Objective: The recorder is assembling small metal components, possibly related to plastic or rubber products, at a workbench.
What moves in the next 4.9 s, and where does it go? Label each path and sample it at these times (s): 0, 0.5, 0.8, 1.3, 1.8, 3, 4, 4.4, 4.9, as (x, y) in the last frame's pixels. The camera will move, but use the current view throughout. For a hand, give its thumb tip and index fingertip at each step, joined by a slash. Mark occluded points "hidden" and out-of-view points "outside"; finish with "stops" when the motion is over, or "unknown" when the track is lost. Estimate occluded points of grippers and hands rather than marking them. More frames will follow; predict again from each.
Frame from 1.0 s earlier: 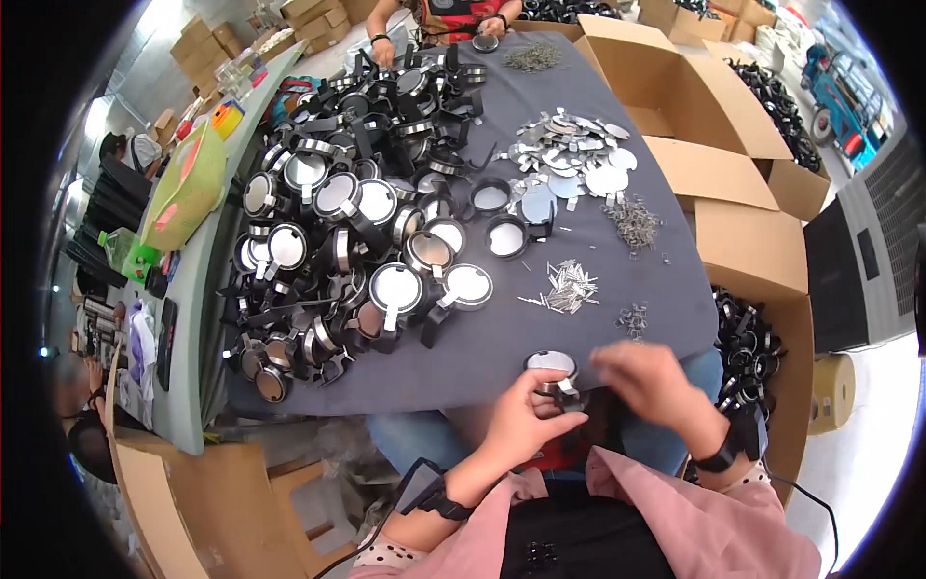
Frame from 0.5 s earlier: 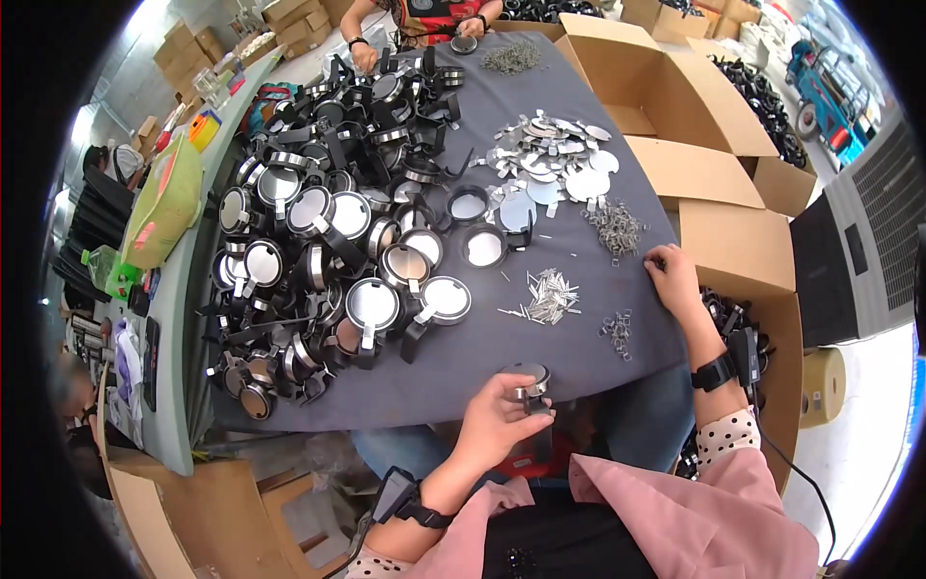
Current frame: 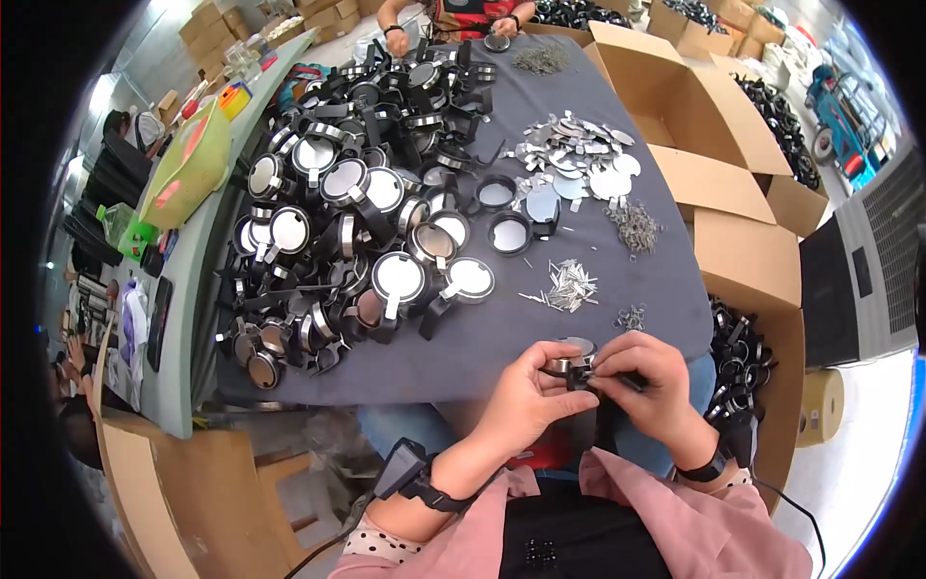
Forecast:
round metal lid with black handle: (570, 359) (561, 362) (578, 383) (551, 370) (552, 361) (564, 375) (573, 377) (563, 370) (552, 369)
small black hand tool: (632, 379) (621, 374) (626, 381) (602, 305) (640, 331) (631, 398) (606, 402) (591, 376) (570, 380)
thin metal pin: hidden hidden hidden hidden (597, 338) (575, 397) hidden hidden hidden
left hand: (589, 399)/(578, 350) (594, 412)/(582, 363) (582, 412)/(592, 387) (556, 389)/(558, 373) (548, 385)/(553, 364) (551, 408)/(566, 378) (551, 414)/(573, 380) (560, 397)/(537, 374) (547, 383)/(529, 370)
right hand: (594, 382)/(605, 371) (592, 381)/(608, 365) (599, 411)/(617, 385) (603, 305)/(598, 296) (607, 336)/(611, 330) (591, 405)/(585, 393) (581, 410)/(564, 382) (571, 384)/(557, 362) (574, 391)/(574, 375)

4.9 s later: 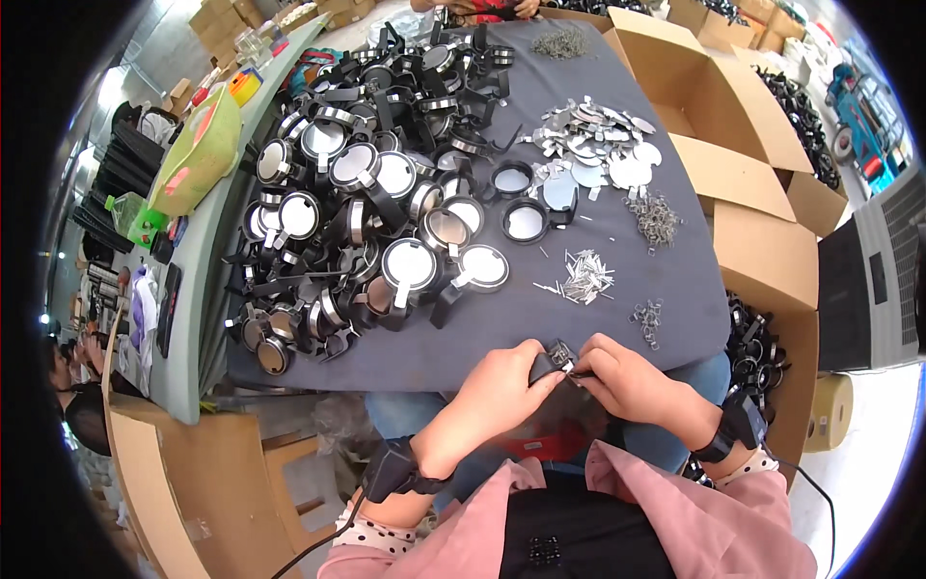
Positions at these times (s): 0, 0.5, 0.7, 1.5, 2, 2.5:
round metal lid with black handle: (563, 363) (560, 364) (561, 363) (553, 364) (559, 365) (454, 258)
small black hand tool: (582, 375) (578, 369) (577, 367) (572, 358) (587, 276) (595, 202)
left hand: (557, 377)/(540, 363) (556, 378)/(534, 374) (558, 378)/(535, 374) (553, 372)/(528, 375) (558, 372)/(533, 368) (447, 299)/(423, 285)
right hand: (585, 386)/(586, 370) (579, 378)/(589, 367) (578, 375)/(593, 364) (574, 373)/(579, 358) (573, 369)/(586, 358) (574, 226)/(588, 190)

